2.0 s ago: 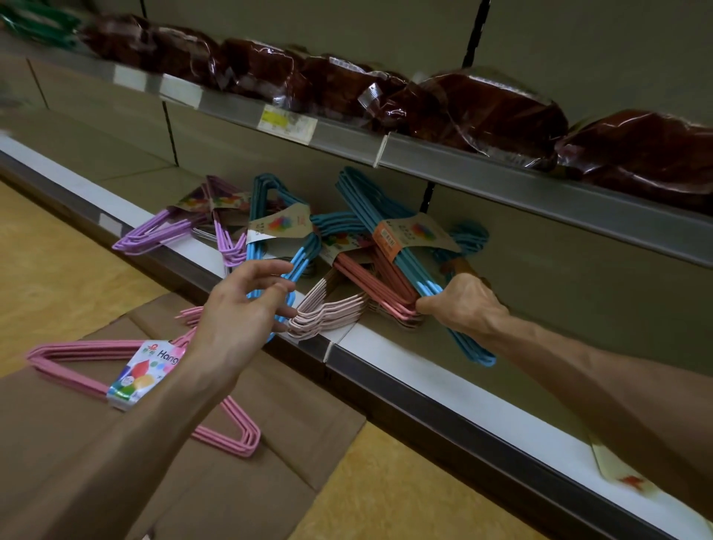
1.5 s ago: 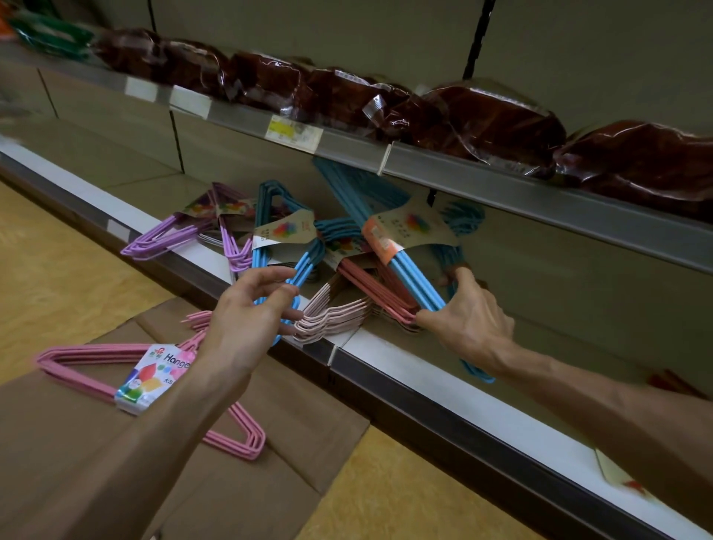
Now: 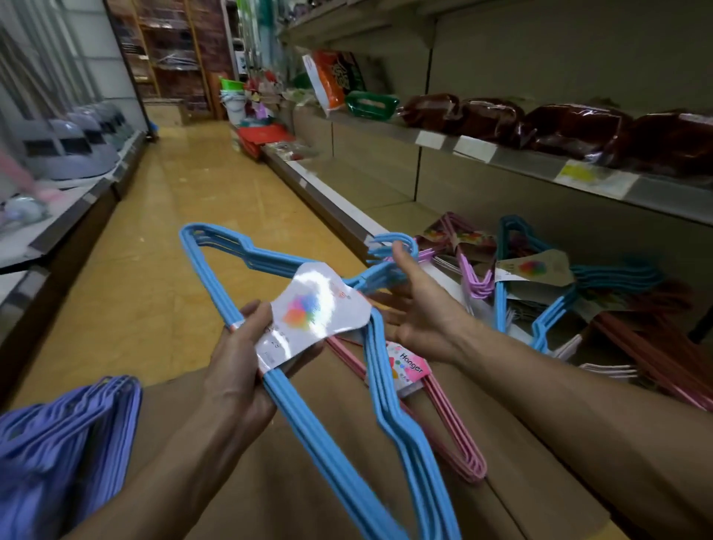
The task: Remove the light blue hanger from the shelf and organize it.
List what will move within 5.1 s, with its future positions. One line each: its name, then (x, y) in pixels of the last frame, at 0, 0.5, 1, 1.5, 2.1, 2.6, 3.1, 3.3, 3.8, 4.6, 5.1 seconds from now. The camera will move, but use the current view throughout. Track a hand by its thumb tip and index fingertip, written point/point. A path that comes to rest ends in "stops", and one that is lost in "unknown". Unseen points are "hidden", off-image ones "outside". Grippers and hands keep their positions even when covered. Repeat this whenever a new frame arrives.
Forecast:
light blue hanger bundle: (314, 317) (252, 351) (198, 383) (161, 453) (137, 477) (99, 498) (92, 497) (87, 505) stops
left hand: (276, 303)/(271, 306) (208, 328)/(233, 347) (149, 367)/(148, 389) (14, 422)/(31, 413) outside outside outside/(9, 374) (89, 356)/(108, 343) (300, 306)/(314, 299) (437, 319)/(447, 311) (423, 330)/(436, 329)
right hand: (388, 245)/(370, 276) (333, 271)/(327, 279) (271, 293)/(283, 298) (161, 349)/(192, 329) (45, 411)/(116, 354) (57, 470)/(46, 412) (114, 473)/(120, 430) (180, 449)/(184, 418) (419, 359)/(412, 359) (553, 294)/(557, 301) (553, 311)/(542, 307)

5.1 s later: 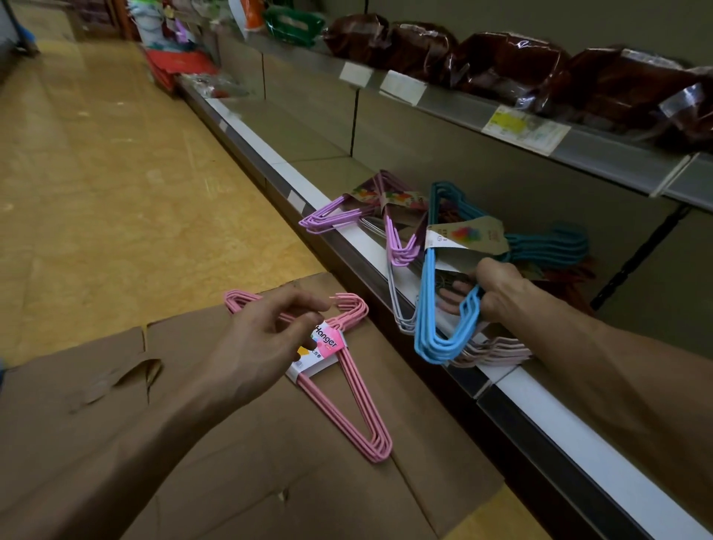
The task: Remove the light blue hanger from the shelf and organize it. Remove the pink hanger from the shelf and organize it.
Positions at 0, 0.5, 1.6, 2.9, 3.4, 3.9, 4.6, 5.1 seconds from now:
light blue hanger bundle: (466, 245) (461, 227) (139, 335) (18, 410) outside outside outside outside
left hand: (314, 308)/(330, 306) (285, 302)/(302, 300) outside outside outside outside outside/(13, 282) (208, 303)/(226, 291)
right hand: (469, 282)/(460, 277) (470, 274)/(471, 264) (152, 396)/(176, 385) outside outside outside (115, 482)/(127, 476) (327, 399)/(327, 397)

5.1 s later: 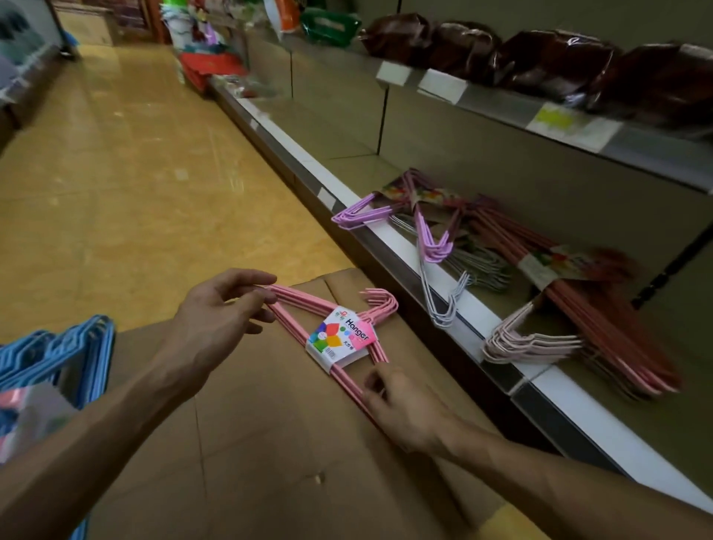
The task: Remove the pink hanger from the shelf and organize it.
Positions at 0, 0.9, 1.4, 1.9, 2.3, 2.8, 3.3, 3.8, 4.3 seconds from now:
pink hanger bundle: (340, 338) (336, 329) (312, 327) (221, 359) (166, 388) (176, 383) (128, 412) (75, 444) (61, 459)
left hand: (261, 290)/(277, 279) (248, 338)/(264, 331) (210, 334)/(229, 328) (209, 300)/(191, 278) (169, 276)/(167, 269) (159, 290)/(158, 264) (94, 317)/(88, 315) (34, 374)/(21, 322) (10, 386)/outside
right hand: (365, 387)/(364, 385) (384, 383)/(382, 384) (343, 368)/(348, 384) (263, 400)/(278, 402) (201, 455)/(234, 430) (152, 452)/(150, 451) (94, 487)/(94, 465) (54, 501)/(71, 474) (32, 526)/(51, 507)

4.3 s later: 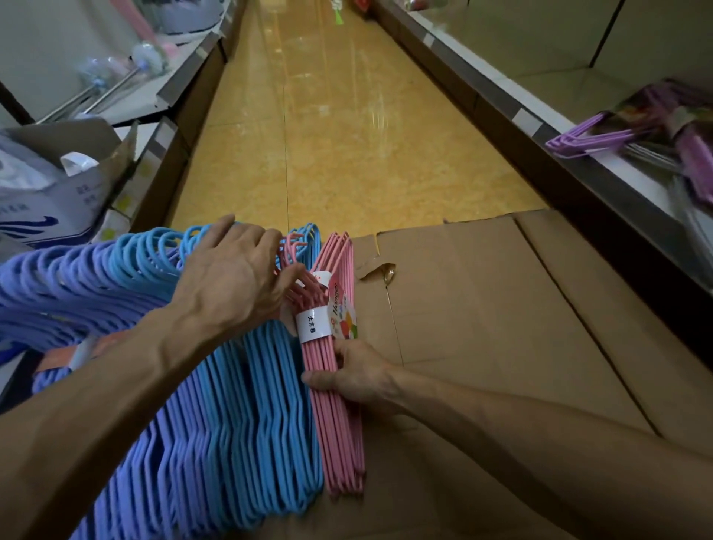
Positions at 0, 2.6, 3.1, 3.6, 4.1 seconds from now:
pink hanger bundle: (323, 332) hidden (339, 332) stops
pink hanger bundle: hidden outside outside (556, 215) (479, 227)
left hand: (301, 264)/(270, 249) outside outside/(651, 187) (450, 106)/(387, 153) (307, 65)/(313, 108)
right hand: (303, 376)/(307, 366) outside outside (625, 360)/(659, 239) (589, 278)/(545, 258)

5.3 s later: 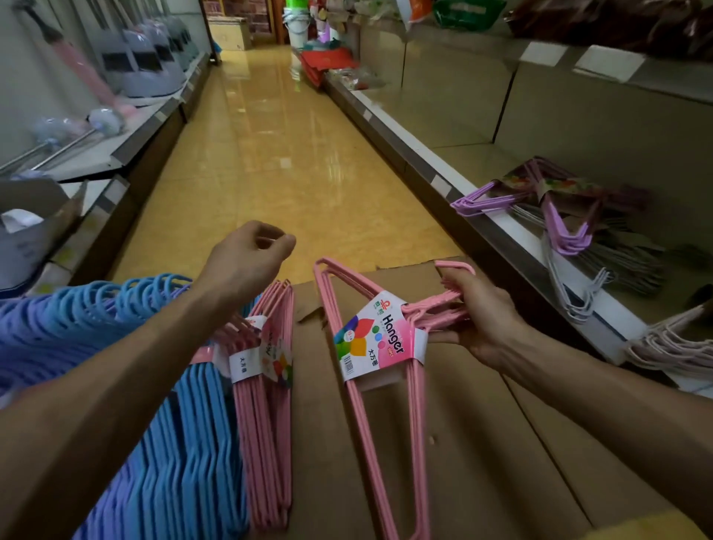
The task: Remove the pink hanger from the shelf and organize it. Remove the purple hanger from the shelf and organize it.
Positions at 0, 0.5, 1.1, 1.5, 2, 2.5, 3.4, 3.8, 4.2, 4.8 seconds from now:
pink hanger bundle: (256, 365) (250, 364) (243, 368) (244, 368) (250, 366) (252, 382) stops
pink hanger bundle: (377, 340) (331, 349) (293, 360) (288, 362) (288, 356) stops
purple hanger bundle: (555, 195) (555, 195) (555, 195) (555, 195) (555, 195) (555, 195) (560, 193) (564, 192) (545, 177) (440, 213)
left hand: (292, 232)/(284, 232) (237, 309)/(228, 284) (210, 296)/(230, 275) (233, 303)/(255, 276) (265, 280)/(282, 263) (405, 260)/(430, 249) (440, 273)/(463, 260) (450, 276)/(470, 265) (447, 240)/(457, 237) (385, 164)/(385, 185)
right hand: (439, 278)/(435, 287) (342, 291)/(343, 306) (253, 331)/(264, 299) (249, 325)/(248, 305) (308, 329)/(303, 317) (452, 314)/(442, 308) (569, 220)/(565, 226) (604, 232)/(583, 224) (600, 225)/(587, 231) (544, 286)/(520, 303)

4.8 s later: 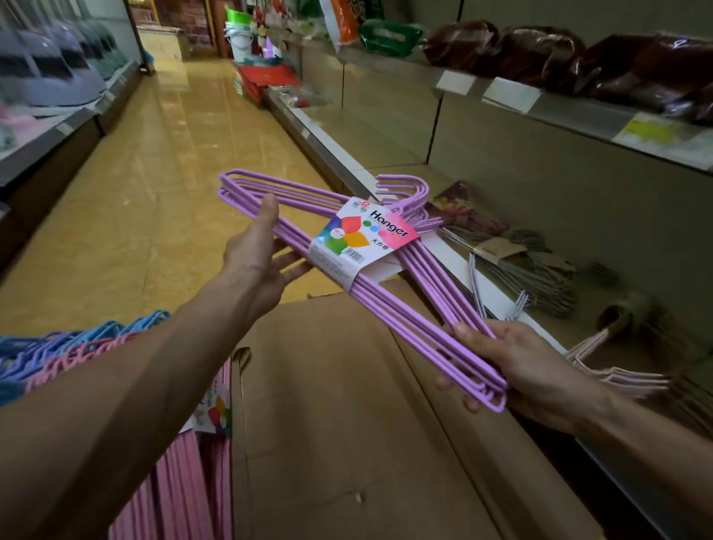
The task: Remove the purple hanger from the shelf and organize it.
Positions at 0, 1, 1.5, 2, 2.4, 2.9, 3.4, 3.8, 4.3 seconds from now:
purple hanger bundle: (359, 243) (346, 267) (329, 311) (274, 345) (253, 380) (234, 395) (234, 382) stops
left hand: (281, 196)/(288, 217) (266, 228)/(275, 241) (315, 195)/(298, 177) (289, 265)/(279, 239) (262, 315)/(246, 279) (221, 318)/(195, 302) (262, 293)/(254, 285) (344, 250)/(350, 241) (344, 258)/(353, 250)
right hand: (452, 329)/(432, 347) (409, 255)/(426, 316) (313, 334)/(325, 347) (243, 368)/(251, 372) (224, 405)/(227, 395) (198, 428)/(199, 424) (282, 417)/(290, 415) (384, 275)/(380, 288) (398, 213)/(391, 224)

